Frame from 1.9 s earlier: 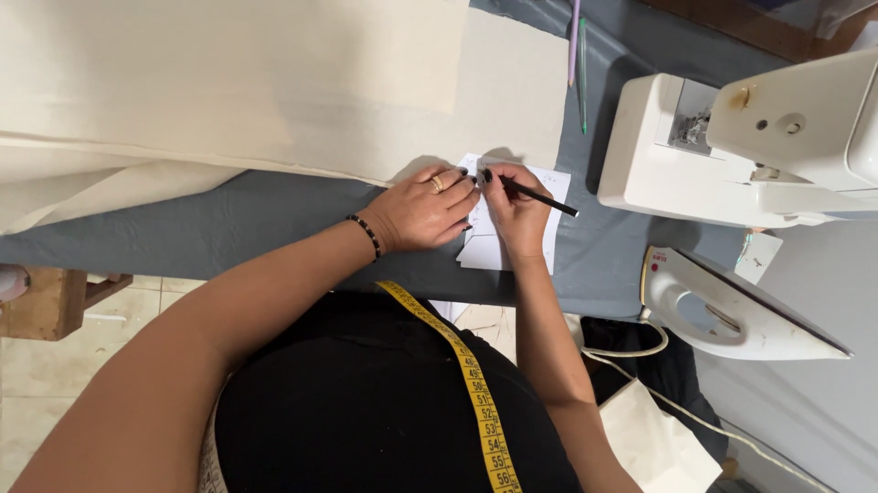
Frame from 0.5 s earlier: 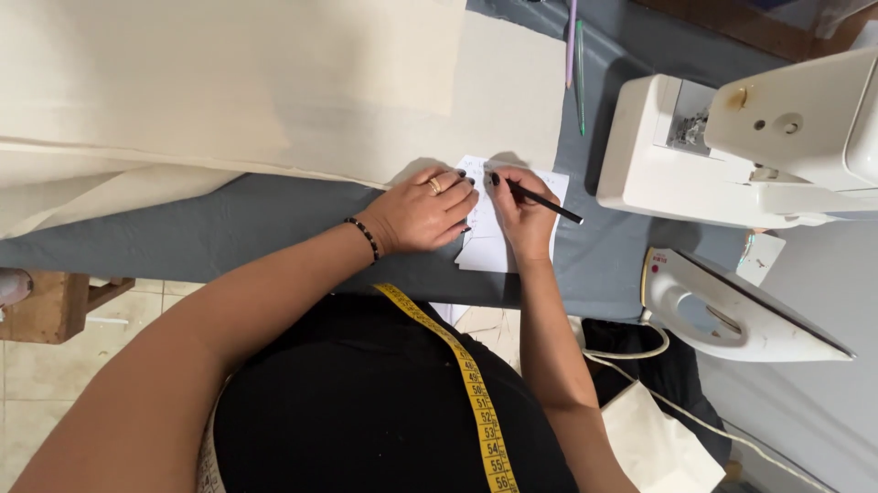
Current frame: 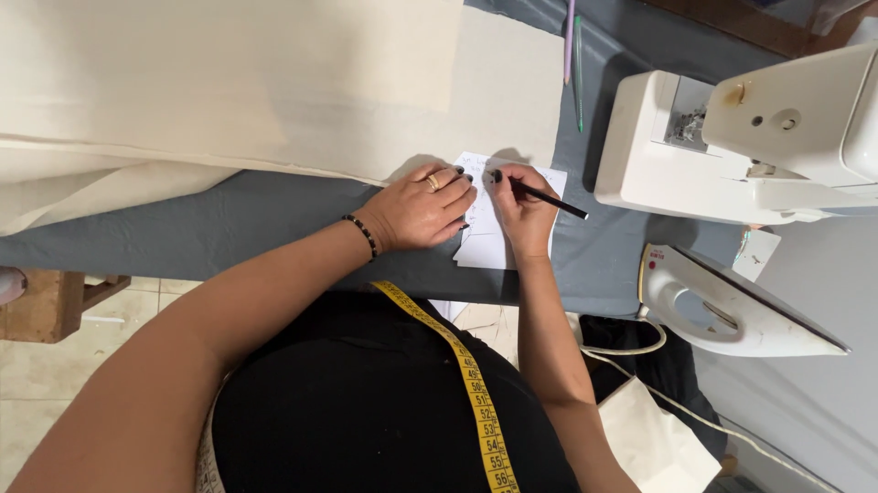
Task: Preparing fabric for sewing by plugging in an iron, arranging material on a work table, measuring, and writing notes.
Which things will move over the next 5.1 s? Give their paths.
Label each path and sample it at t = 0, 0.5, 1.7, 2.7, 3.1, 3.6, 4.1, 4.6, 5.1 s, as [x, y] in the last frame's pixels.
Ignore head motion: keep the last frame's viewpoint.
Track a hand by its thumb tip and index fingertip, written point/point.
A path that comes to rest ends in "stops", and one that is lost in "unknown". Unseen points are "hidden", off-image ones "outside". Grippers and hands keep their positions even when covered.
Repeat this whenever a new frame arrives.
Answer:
black pen: [547, 199] [545, 199] [574, 207] [549, 198] stops
right hand: [495, 171]/[495, 174] [499, 170]/[501, 171] [535, 173]/[538, 168] [495, 171]/[495, 168] [490, 171]/[491, 174] [490, 172]/[492, 175] [493, 170]/[494, 173] stops

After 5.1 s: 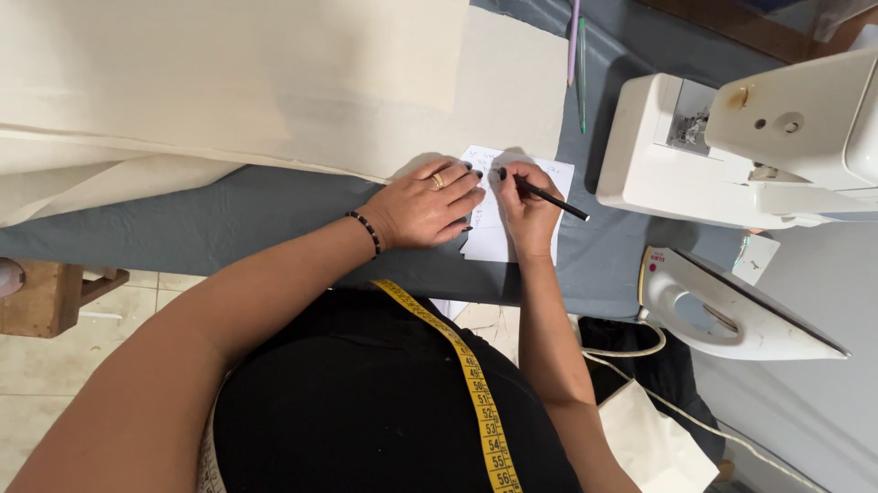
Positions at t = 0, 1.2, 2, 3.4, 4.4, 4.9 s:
black pen: [549, 197] [563, 196] [559, 200] [565, 198] [572, 198] [572, 197]
right hand: [501, 165]/[502, 170] [523, 166]/[520, 168] [511, 168]/[512, 171] [519, 166]/[519, 172] [525, 168]/[523, 174] [527, 167]/[525, 172]

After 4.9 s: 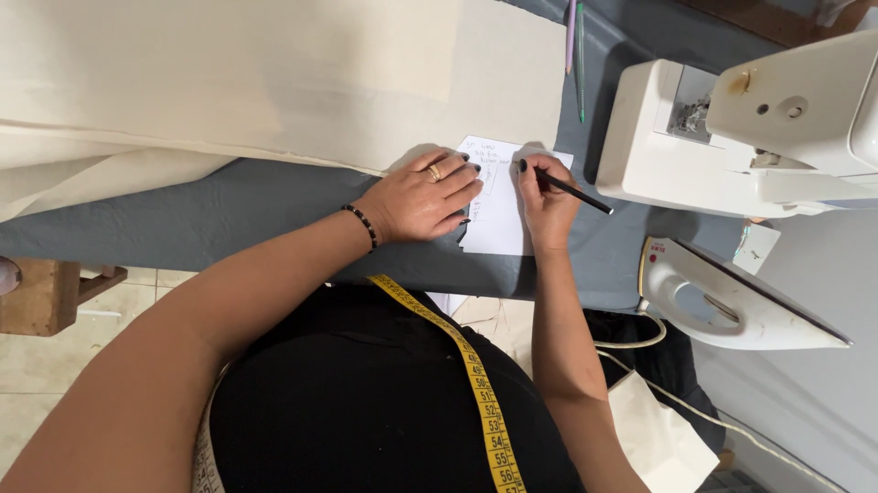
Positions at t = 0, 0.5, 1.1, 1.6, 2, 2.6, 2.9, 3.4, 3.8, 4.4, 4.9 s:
black pen: [571, 190] [572, 191] [578, 194] [576, 191] [578, 190] [597, 234] [557, 265] [566, 271] [571, 271] [579, 267] [547, 260]
white note paper: [510, 199] [510, 199] [510, 199] [510, 199] [510, 199] [510, 199] [515, 201] [522, 199] [527, 199] [535, 189] [491, 183]
left hand: [466, 218]/[479, 186] [466, 218]/[479, 187] [467, 218]/[479, 185] [467, 217]/[478, 184] [468, 217]/[479, 184] [465, 218]/[480, 186] [466, 228]/[478, 207] [467, 227]/[471, 208] [469, 223]/[475, 205] [464, 215]/[461, 205] [450, 186]/[438, 154]
right hand: [524, 160]/[523, 165] [526, 161]/[525, 167] [531, 164]/[531, 169] [533, 159]/[530, 165] [537, 161]/[534, 167] [571, 196]/[568, 189] [556, 240]/[577, 226] [551, 228]/[570, 219] [568, 226]/[575, 222] [573, 222]/[579, 218] [534, 214]/[542, 207]

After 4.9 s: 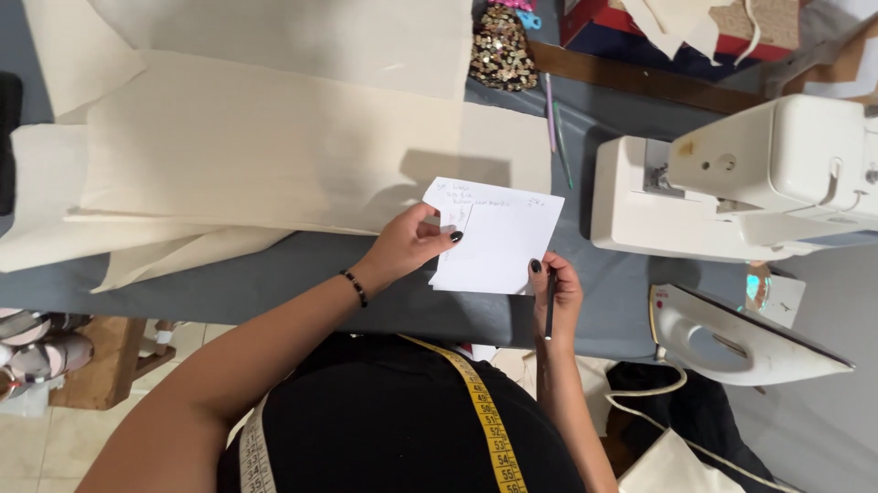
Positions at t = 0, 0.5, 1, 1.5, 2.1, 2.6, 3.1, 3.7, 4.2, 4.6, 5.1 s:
black pen: [550, 301] [557, 298] [532, 248] [529, 249] [534, 249] [537, 250] stops
left hand: [460, 241]/[450, 219] [449, 253]/[433, 262] [477, 297]/[483, 257] stops
right hand: [534, 261]/[541, 256] [564, 270]/[576, 252] [489, 231]/[490, 229] [489, 228]/[488, 231] [495, 229]/[495, 233] [497, 229]/[497, 232] stops

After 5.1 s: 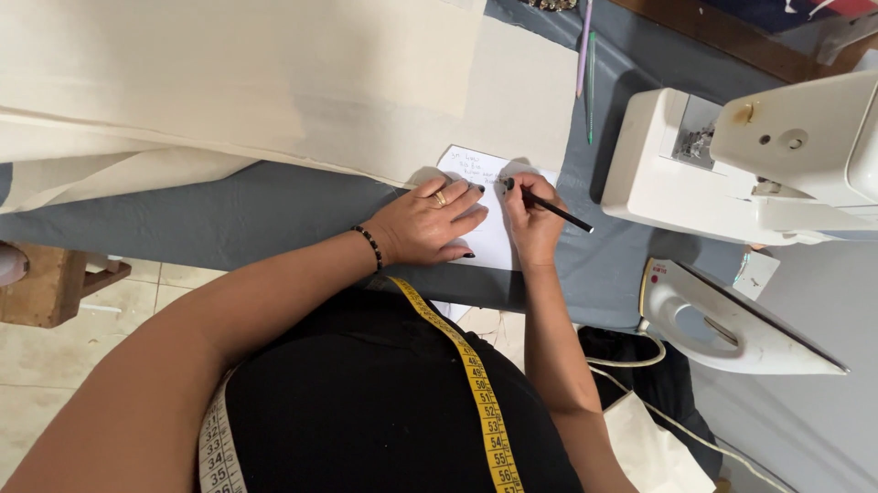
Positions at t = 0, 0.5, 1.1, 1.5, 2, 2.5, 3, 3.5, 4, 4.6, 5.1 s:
black pen: [551, 208] [560, 209] [551, 215] [576, 249] [99, 97] outside outside outside outside outside outside
white note paper: [497, 211] [497, 211] [500, 215] [522, 188] outside outside outside outside stops
left hand: [471, 252]/[483, 213] [471, 253]/[484, 213] [471, 247]/[486, 215] [403, 205]/[393, 142] outside outside outside outside outside outside outside
right hand: [512, 179]/[510, 184] [523, 179]/[518, 184] [547, 221]/[570, 211] [568, 219]/[578, 213] [31, 20]/[43, 3] outside outside outside outside outside outside

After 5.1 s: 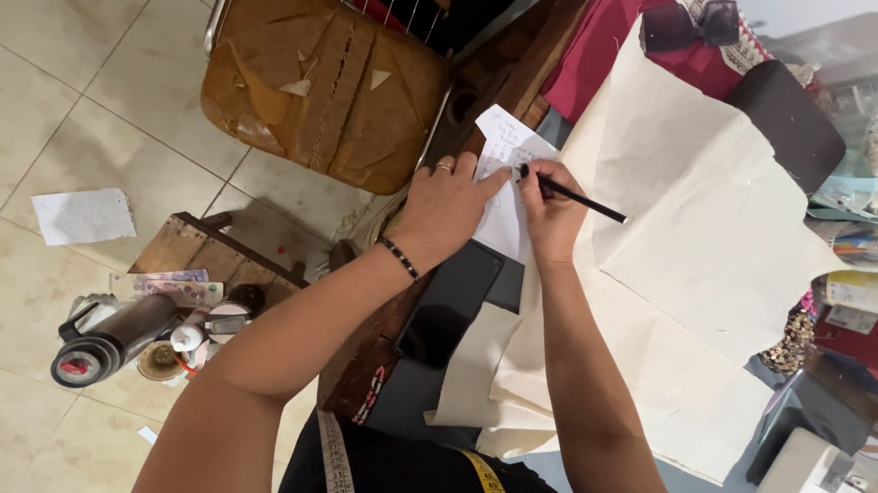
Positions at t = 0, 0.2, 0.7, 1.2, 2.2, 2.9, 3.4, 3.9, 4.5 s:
black pen: [576, 197] [579, 198] [580, 198] [580, 201] [583, 203] [591, 211] stops
right hand: [527, 166]/[526, 171] [529, 166]/[528, 171] [532, 167]/[531, 172] [534, 170]/[532, 174] [541, 170]/[537, 178] [548, 175]/[545, 181] [543, 174]/[542, 181] [548, 173]/[544, 182] [550, 177]/[548, 183]

